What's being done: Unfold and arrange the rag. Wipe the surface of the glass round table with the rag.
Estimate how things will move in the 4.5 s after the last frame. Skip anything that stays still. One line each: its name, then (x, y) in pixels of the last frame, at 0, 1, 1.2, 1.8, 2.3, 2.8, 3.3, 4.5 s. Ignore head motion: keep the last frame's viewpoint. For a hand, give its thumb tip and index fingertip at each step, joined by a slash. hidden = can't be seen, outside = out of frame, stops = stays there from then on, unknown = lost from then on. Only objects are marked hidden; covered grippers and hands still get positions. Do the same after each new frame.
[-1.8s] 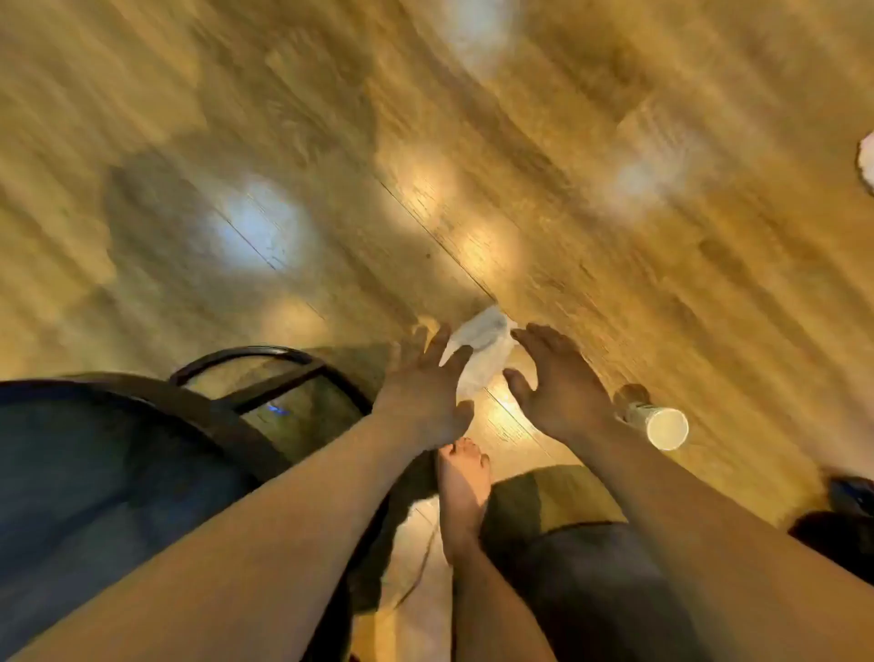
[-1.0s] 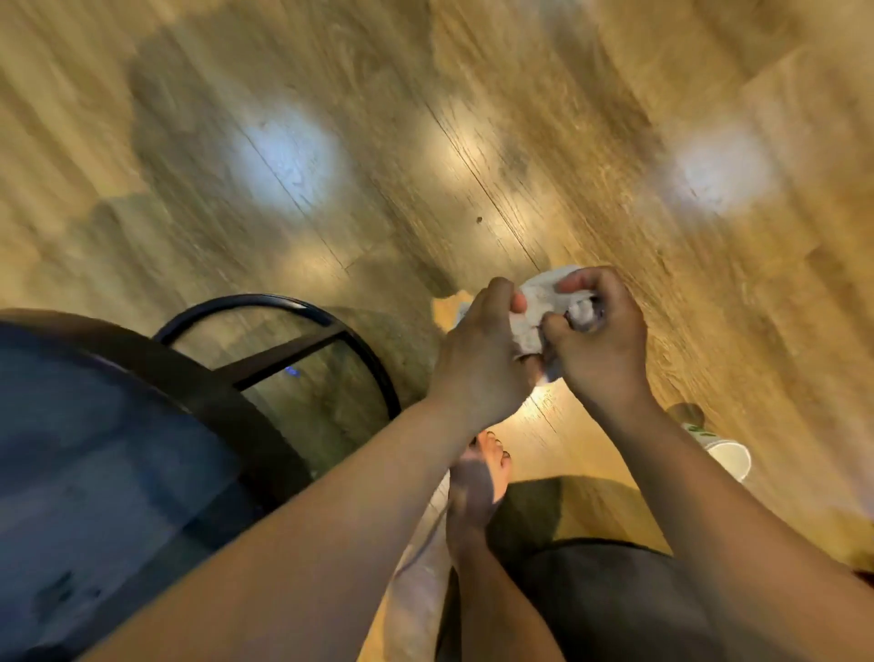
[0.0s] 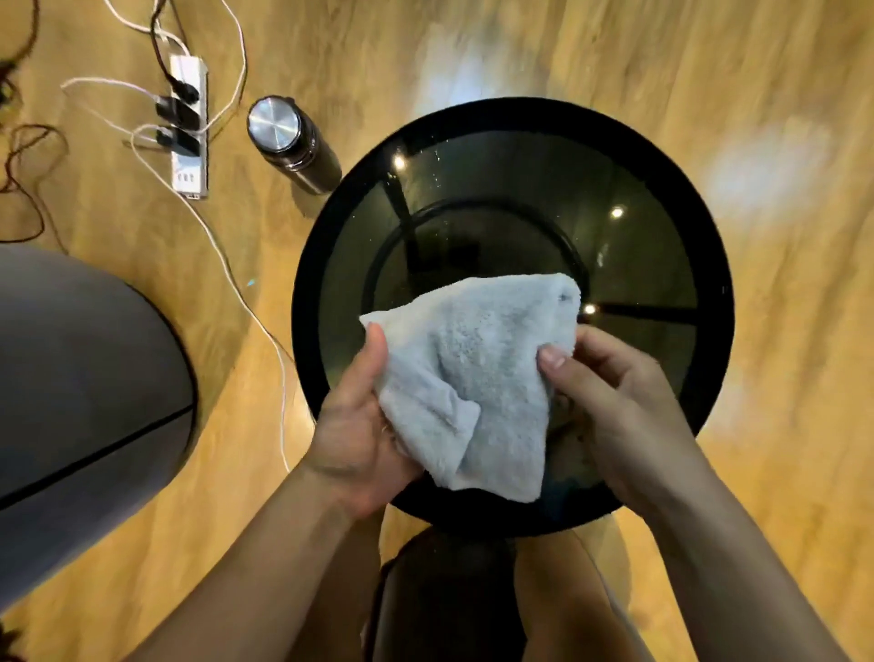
light gray rag: (478, 375) (459, 469) (463, 462) (394, 403) (381, 315) (325, 331) (406, 160) (374, 475)
left hand: (399, 323)/(463, 333) (439, 497)/(401, 382) (425, 504)/(427, 441) (373, 458)/(360, 465) (305, 382)/(288, 339) (279, 361)/(294, 334) (290, 356)/(298, 333) (296, 370)/(306, 318)
right hand: (546, 351)/(529, 337) (496, 522)/(498, 399) (495, 493)/(483, 446) (409, 367)/(438, 313) (376, 340)/(361, 287) (325, 386)/(318, 343) (394, 186)/(392, 142) (422, 497)/(402, 490)

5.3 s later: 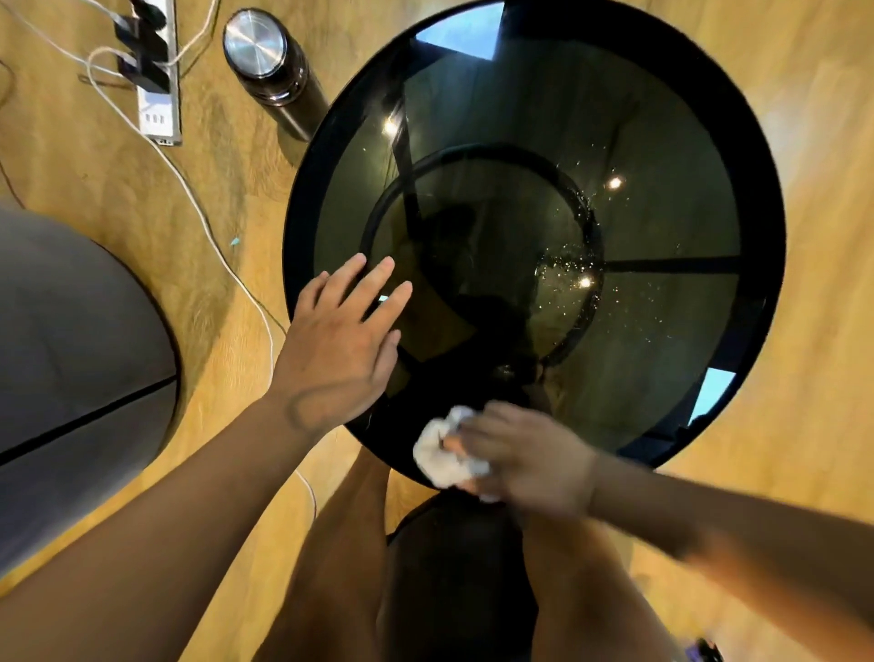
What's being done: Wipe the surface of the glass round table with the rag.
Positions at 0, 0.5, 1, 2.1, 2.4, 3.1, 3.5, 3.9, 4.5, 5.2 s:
light gray rag: (447, 450) (539, 294) (673, 101) (592, 456) (689, 298) (533, 366) (499, 299) (516, 297) (492, 337) (534, 271)
left hand: (394, 330)/(400, 285) (442, 352)/(441, 272) (452, 360)/(470, 272) (452, 359)/(471, 274) (454, 360)/(473, 274) (479, 391)/(512, 336) (461, 291)/(474, 262) (516, 286)/(513, 279) (434, 233)/(451, 236) (382, 236)/(410, 241)
right hand: (472, 475)/(459, 451) (545, 328)/(521, 308) (677, 118)/(673, 113) (575, 480)/(564, 454) (732, 306)/(704, 282) (541, 338)/(543, 293) (528, 337)/(514, 310) (555, 317)/(563, 324) (545, 385)/(537, 340) (787, 168)/(588, 215)

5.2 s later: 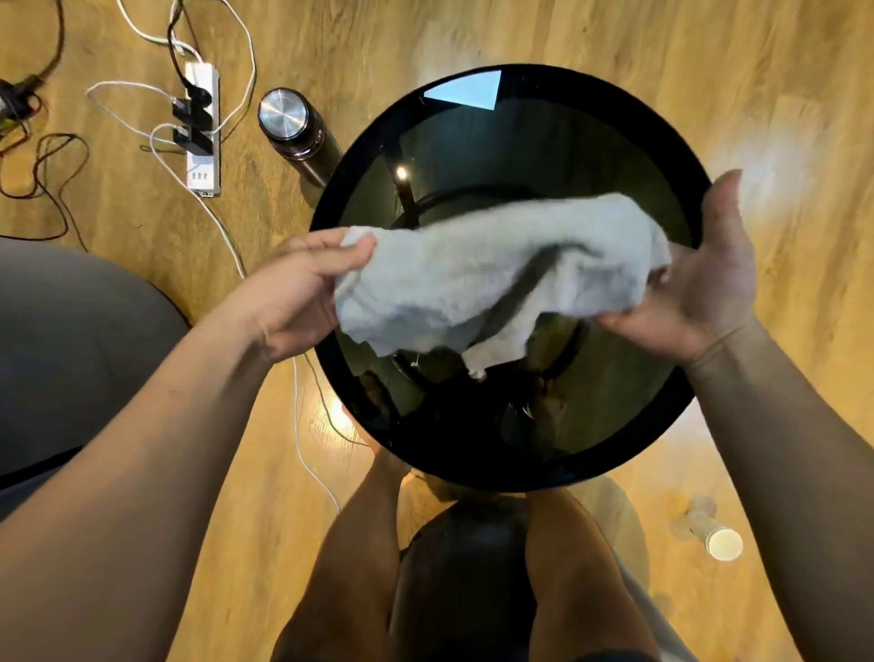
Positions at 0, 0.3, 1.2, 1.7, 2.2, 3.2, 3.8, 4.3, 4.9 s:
light gray rag: (498, 273) (472, 273) (528, 255) (519, 297) (540, 213) (537, 132) (635, 177) (552, 197) (334, 257)
left hand: (379, 250)/(402, 255) (376, 255)/(379, 220) (456, 252)/(476, 259) (458, 282)/(456, 280) (372, 212)/(350, 167) (330, 213)/(316, 173) (344, 221)/(319, 172) (324, 243)/(309, 203) (304, 221)/(325, 215)
right hand: (677, 185)/(542, 230) (592, 243)/(559, 241) (547, 266)/(556, 258) (557, 280)/(533, 273) (520, 224)/(563, 176) (482, 158)/(493, 129) (580, 224)/(600, 185) (561, 263)/(549, 215) (328, 313)/(312, 283)

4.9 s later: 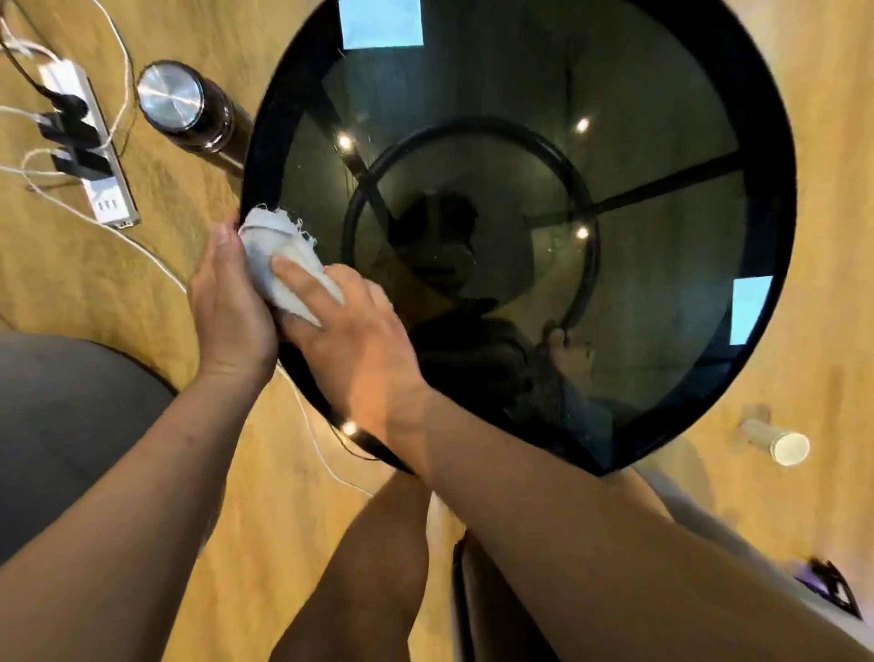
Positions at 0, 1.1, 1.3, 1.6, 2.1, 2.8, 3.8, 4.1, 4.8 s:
light gray rag: (284, 266) (760, 232) (599, 327) (479, 397) (453, 460) (464, 495) (440, 341) (385, 339) (352, 186)
left hand: (226, 229)/(256, 213) (324, 311)/(263, 251) (322, 322)/(261, 264) (324, 323)/(266, 264) (333, 329)/(274, 273) (309, 324)/(274, 274) (385, 351)/(345, 272) (349, 393)/(322, 321) (333, 241)/(325, 188)
right hand: (298, 341)/(268, 307) (728, 291)/(736, 250) (519, 386)/(528, 341) (494, 454)/(478, 420) (432, 498)/(439, 463) (448, 504)/(455, 478) (479, 259)/(468, 241) (409, 397)/(394, 330) (402, 235)/(372, 190)

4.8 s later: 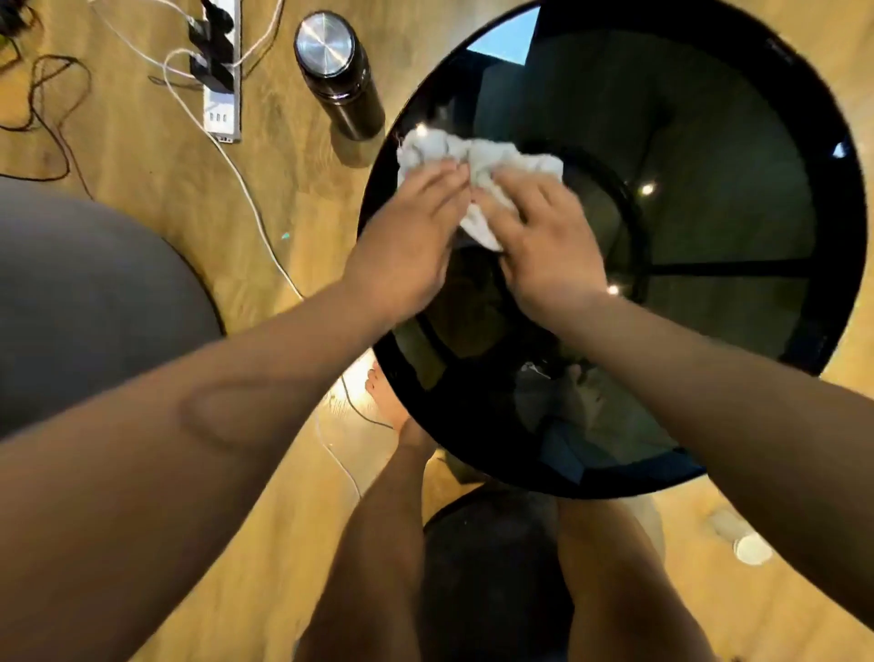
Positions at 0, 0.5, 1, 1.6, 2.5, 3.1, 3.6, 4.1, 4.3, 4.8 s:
light gray rag: (478, 177) (562, 298) (592, 312) (759, 52) (521, 475) (590, 134) (464, 143) (320, 211) (359, 249) (350, 348)
left hand: (444, 218)/(454, 171) (534, 267)/(540, 243) (559, 329)/(579, 299) (711, 53)/(713, 29) (461, 527)/(512, 482) (569, 156)/(520, 153) (358, 310)/(336, 293) (374, 360)/(359, 333) (376, 361)/(361, 334) (386, 416)/(396, 409)
right hand: (503, 233)/(492, 187) (592, 274)/(572, 261) (617, 360)/(608, 316) (783, 90)/(771, 40) (530, 498)/(520, 445) (611, 155)/(563, 122) (473, 95)/(430, 101) (283, 235)/(265, 161) (339, 247)/(297, 193) (348, 390)/(379, 365)

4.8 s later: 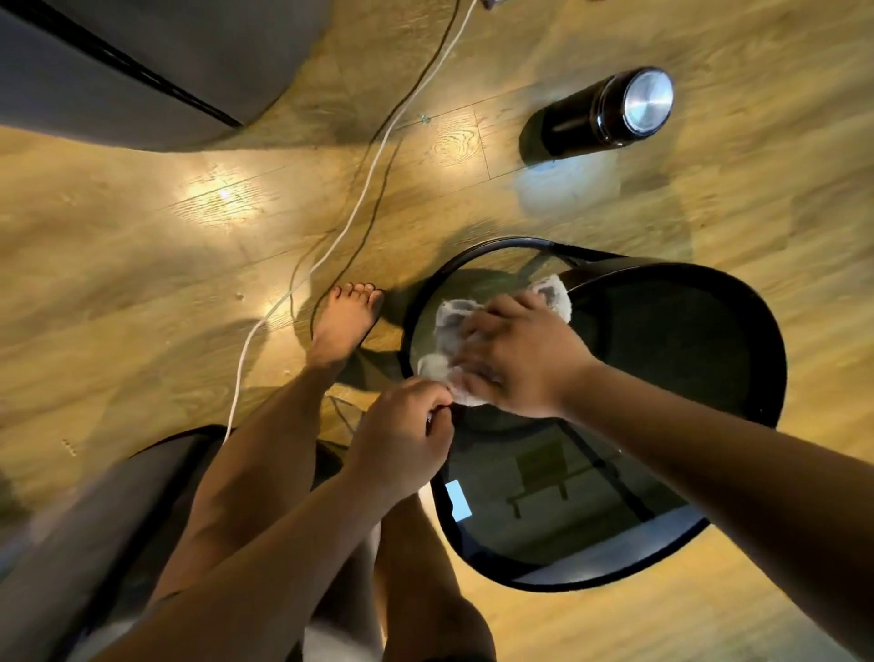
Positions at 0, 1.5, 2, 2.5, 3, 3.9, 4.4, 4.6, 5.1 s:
light gray rag: (478, 334) (650, 263) (563, 293) (528, 327) (762, 324) (774, 431) (768, 393) (728, 512) (717, 478)
left hand: (449, 407)/(452, 404) (456, 394)/(452, 367) (392, 321)/(409, 316) (501, 309)/(506, 290) (722, 319)/(752, 278) (754, 333)/(799, 302) (755, 336)/(789, 305) (766, 443)/(811, 427) (772, 502)/(796, 483)
right hand: (461, 371)/(467, 358) (588, 258)/(608, 257) (510, 275)/(554, 281) (479, 374)/(484, 342) (790, 294)/(762, 308) (784, 427)/(768, 420) (799, 384)/(770, 381) (750, 499)/(730, 496) (754, 472)/(748, 453)

